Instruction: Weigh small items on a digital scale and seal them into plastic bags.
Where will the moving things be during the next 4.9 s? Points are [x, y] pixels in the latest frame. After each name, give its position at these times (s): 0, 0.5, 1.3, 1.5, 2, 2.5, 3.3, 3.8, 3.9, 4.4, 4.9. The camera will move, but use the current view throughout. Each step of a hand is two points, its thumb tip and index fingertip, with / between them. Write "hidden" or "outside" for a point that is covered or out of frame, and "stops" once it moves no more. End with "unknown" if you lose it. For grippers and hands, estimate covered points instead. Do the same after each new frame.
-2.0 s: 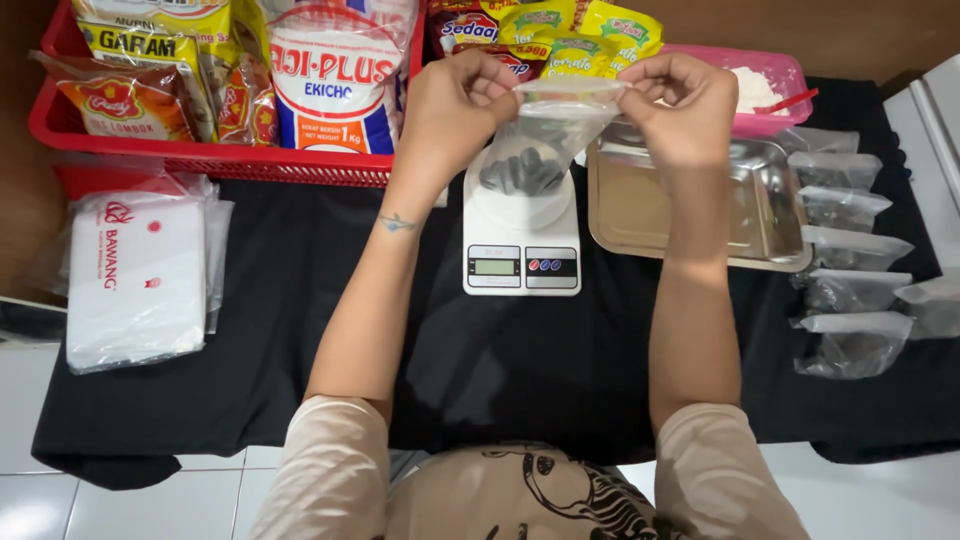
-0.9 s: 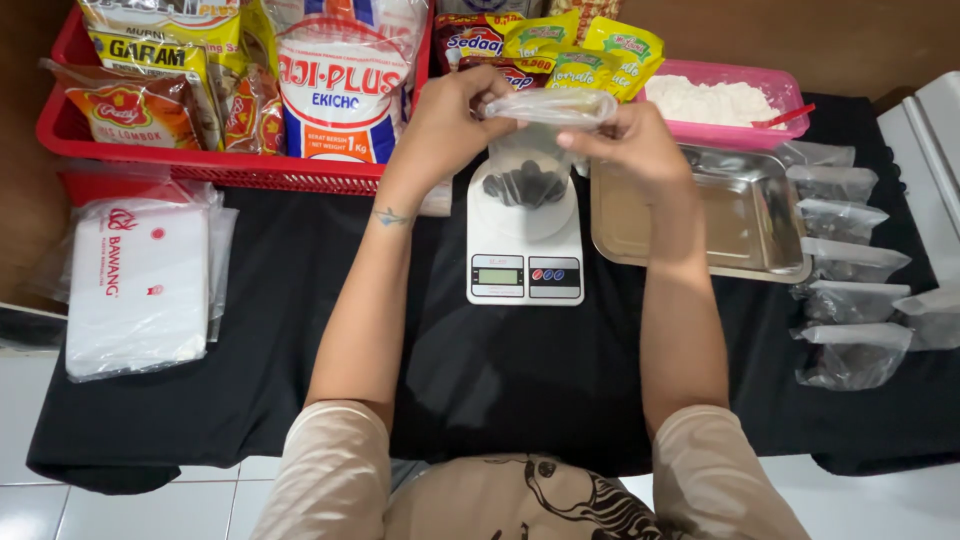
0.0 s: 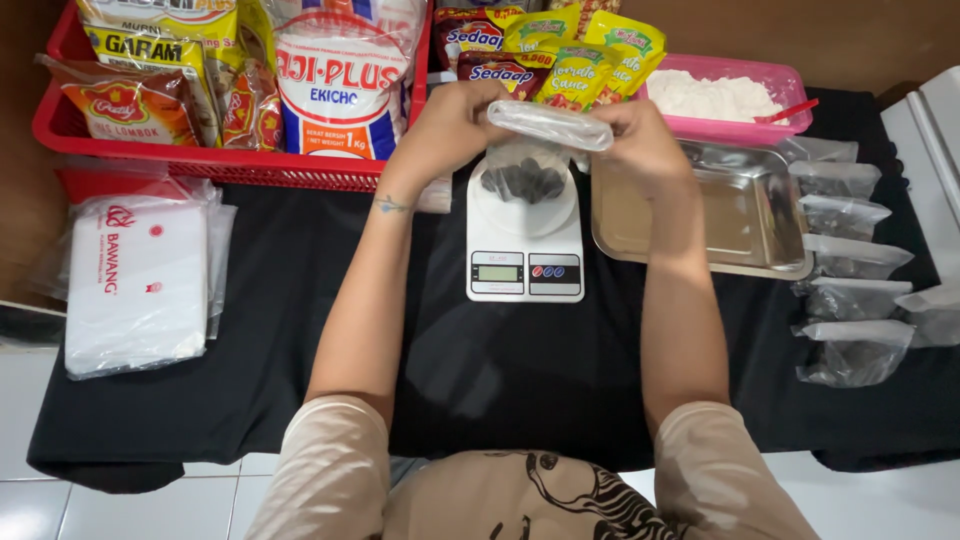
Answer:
clear plastic bag with small dark items: [534, 156] [532, 152] [533, 178] [535, 178] [540, 174] [547, 170] [555, 173] [556, 155] [558, 154] [561, 166] [560, 154]
left hand: [515, 132]/[508, 130] [515, 139]/[506, 139] [544, 158]/[543, 159] [544, 156]/[544, 159] [549, 162]/[551, 157] [543, 162]/[541, 157] [573, 141]/[577, 138] [555, 122]/[548, 123] [563, 122]/[557, 121] [567, 133]/[559, 134] [550, 116]/[548, 118]
right hand: [563, 151]/[564, 141] [624, 84]/[623, 65] [545, 144]/[557, 148] [551, 146]/[558, 146] [581, 145]/[580, 147] [598, 133]/[593, 139] [590, 134]/[584, 130] [643, 121]/[630, 111] [602, 124]/[607, 94] [594, 125]/[594, 129] [632, 104]/[625, 101]

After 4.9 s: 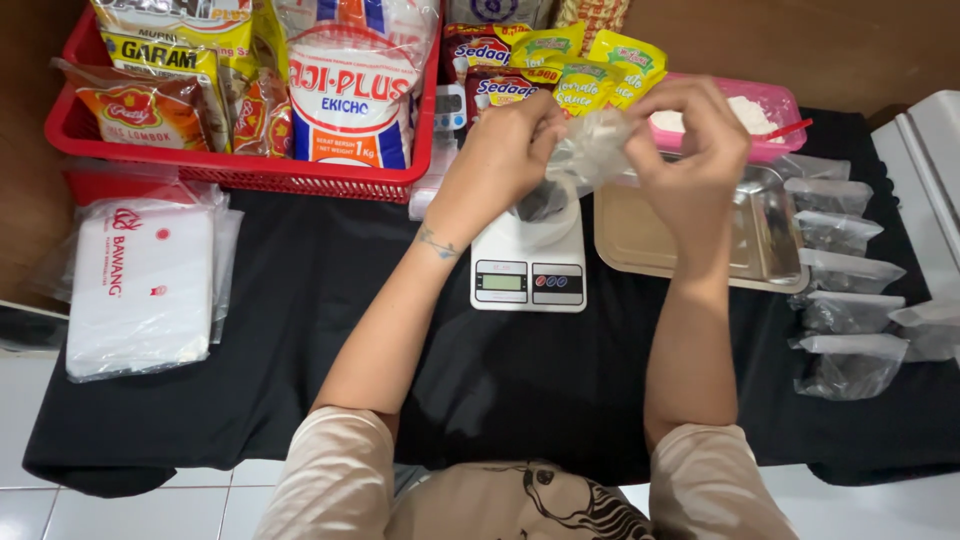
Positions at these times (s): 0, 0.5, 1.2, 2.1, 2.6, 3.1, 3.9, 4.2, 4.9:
clear plastic bag with small dark items: [567, 166] [552, 149] [558, 163] [553, 171] [567, 162] [552, 140] stops
left hand: [557, 129]/[555, 130] [519, 105]/[524, 102] [549, 124]/[566, 93] [499, 138]/[529, 127] [538, 138]/[543, 125] [529, 72]/[521, 58] [538, 64]/[556, 71] [553, 80]/[527, 88] [561, 77]/[532, 57]
right hand: [639, 120]/[633, 117] [578, 175]/[584, 150] [619, 132]/[599, 124] [610, 165]/[610, 121] [643, 129]/[642, 112] [640, 86]/[631, 82] [672, 71]/[634, 84] [614, 109]/[618, 84] [649, 64]/[655, 65]

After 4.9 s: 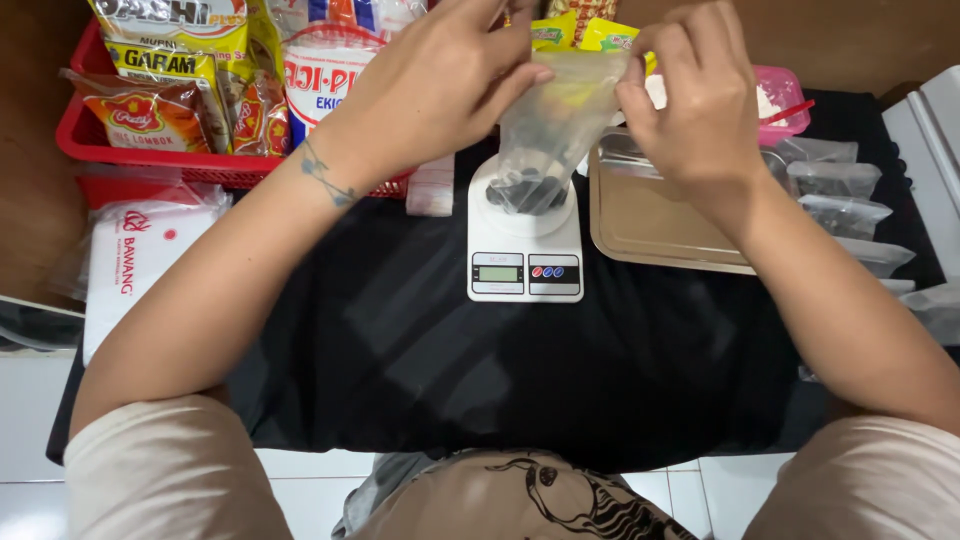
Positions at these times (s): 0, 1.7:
clear plastic bag with small dark items: [547, 132] [558, 109]
right hand: [638, 55]/[644, 56] [653, 37]/[676, 46]

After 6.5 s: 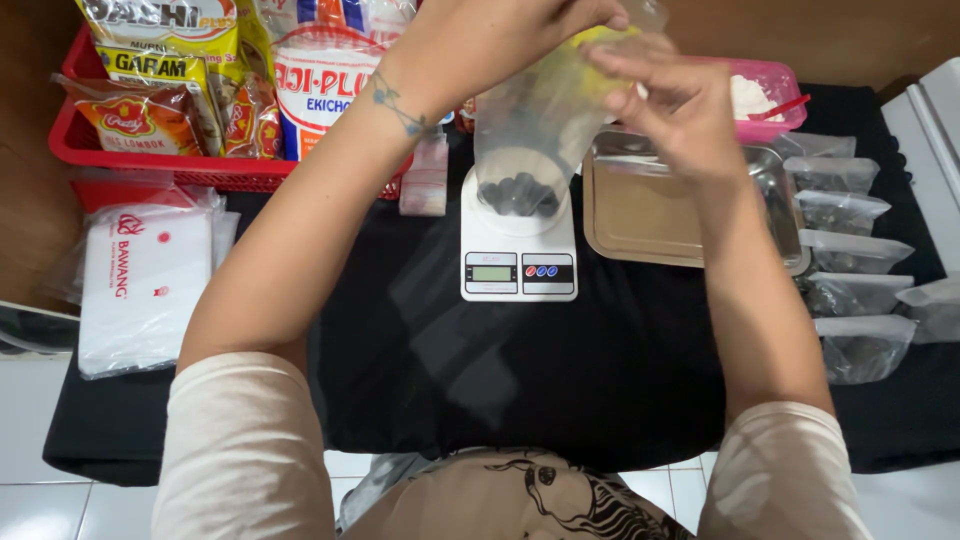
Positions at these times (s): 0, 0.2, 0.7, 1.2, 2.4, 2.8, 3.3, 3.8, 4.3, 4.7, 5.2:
clear plastic bag with small dark items: [543, 117] [543, 114] [538, 114] [549, 110] [560, 139] [538, 171] [554, 115] stops
left hand: [570, 22]/[602, 9] [572, 41]/outside [523, 220]/[513, 153] [528, 213]/[516, 176] [531, 197]/[519, 164] [514, 135]/[516, 112] [514, 47]/[517, 50] [505, 102]/[501, 91] [495, 114]/[500, 112] [497, 115]/[498, 110] [496, 101]/[478, 100]
right hand: [600, 95]/[598, 60] [623, 66]/[620, 29] [627, 57]/[616, 26] [517, 219]/[539, 140] [528, 198]/[553, 153] [579, 145]/[578, 137] [638, 62]/[637, 74] [647, 59]/[639, 74] [609, 128]/[602, 136] [620, 137]/[608, 143] [625, 129]/[609, 150]

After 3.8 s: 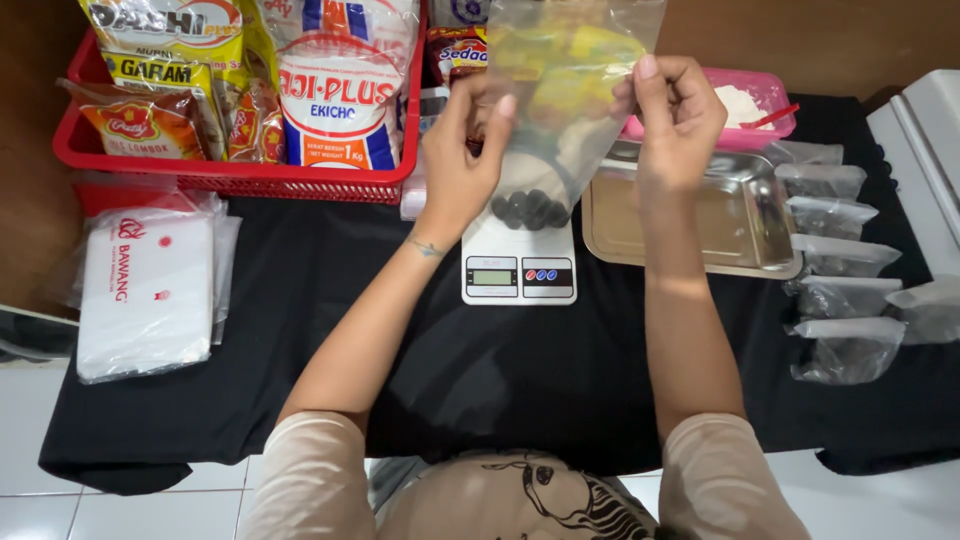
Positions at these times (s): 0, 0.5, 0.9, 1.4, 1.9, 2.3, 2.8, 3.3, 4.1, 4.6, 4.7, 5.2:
clear plastic bag with small dark items: [555, 114] [550, 120] [554, 118] [550, 118] [542, 161] [540, 173] [542, 173] [537, 174] [537, 173] [537, 212] [537, 190] [542, 165]
left hand: [506, 104]/[502, 93] [495, 116]/[500, 115] [498, 118]/[498, 113] [496, 104]/[479, 102] [503, 101]/[474, 101] [506, 107]/[470, 107] [517, 136]/[514, 128] [536, 151]/[516, 156] [544, 156]/[526, 151] [540, 149]/[533, 170] [538, 146]/[530, 158] [493, 122]/[500, 125]
right hand: [645, 63]/[636, 77] [607, 130]/[600, 139] [617, 140]/[606, 146] [622, 132]/[607, 152] [623, 125]/[610, 147] [623, 128]/[604, 142] [626, 124]/[607, 138] [563, 153]/[573, 129] [563, 147]/[559, 132] [546, 143]/[543, 175] [555, 144]/[548, 173] [600, 121]/[597, 120]

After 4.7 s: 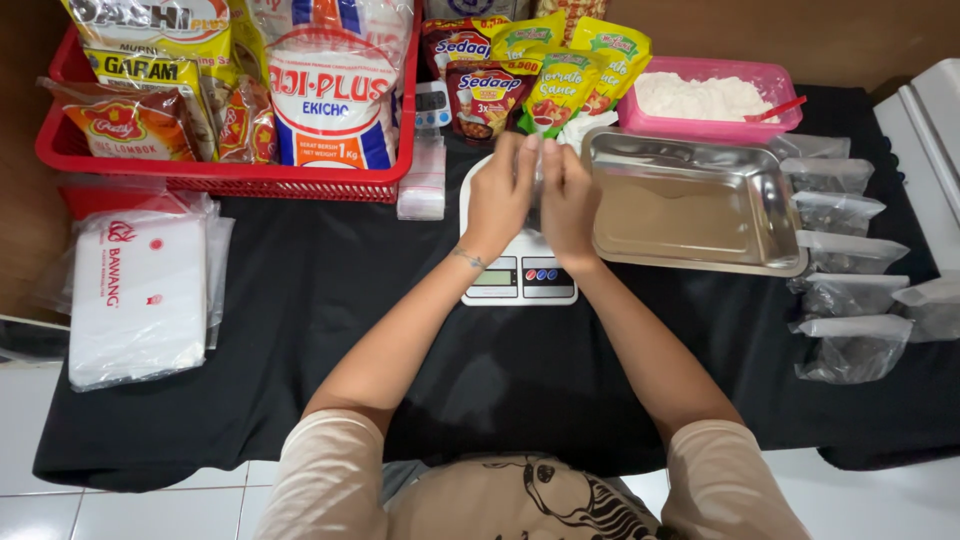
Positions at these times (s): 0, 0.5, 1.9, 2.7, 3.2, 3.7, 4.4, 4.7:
clear plastic bag with small dark items: [535, 187] [540, 162] [543, 174] [541, 154] [538, 154] stops
left hand: [536, 144]/[529, 155] [491, 119]/[498, 122] [496, 120]/[501, 127] [508, 101]/[501, 117] [497, 108]/[495, 115] [491, 112]/[478, 108] [497, 126]/[498, 113] [496, 128]/[497, 114]
right hand: [554, 141]/[547, 170] [599, 118]/[596, 117] [615, 124]/[602, 139] [621, 101]/[607, 129] [599, 112]/[629, 104] [595, 122]/[591, 113] [584, 131]/[593, 104] [586, 129]/[593, 105]

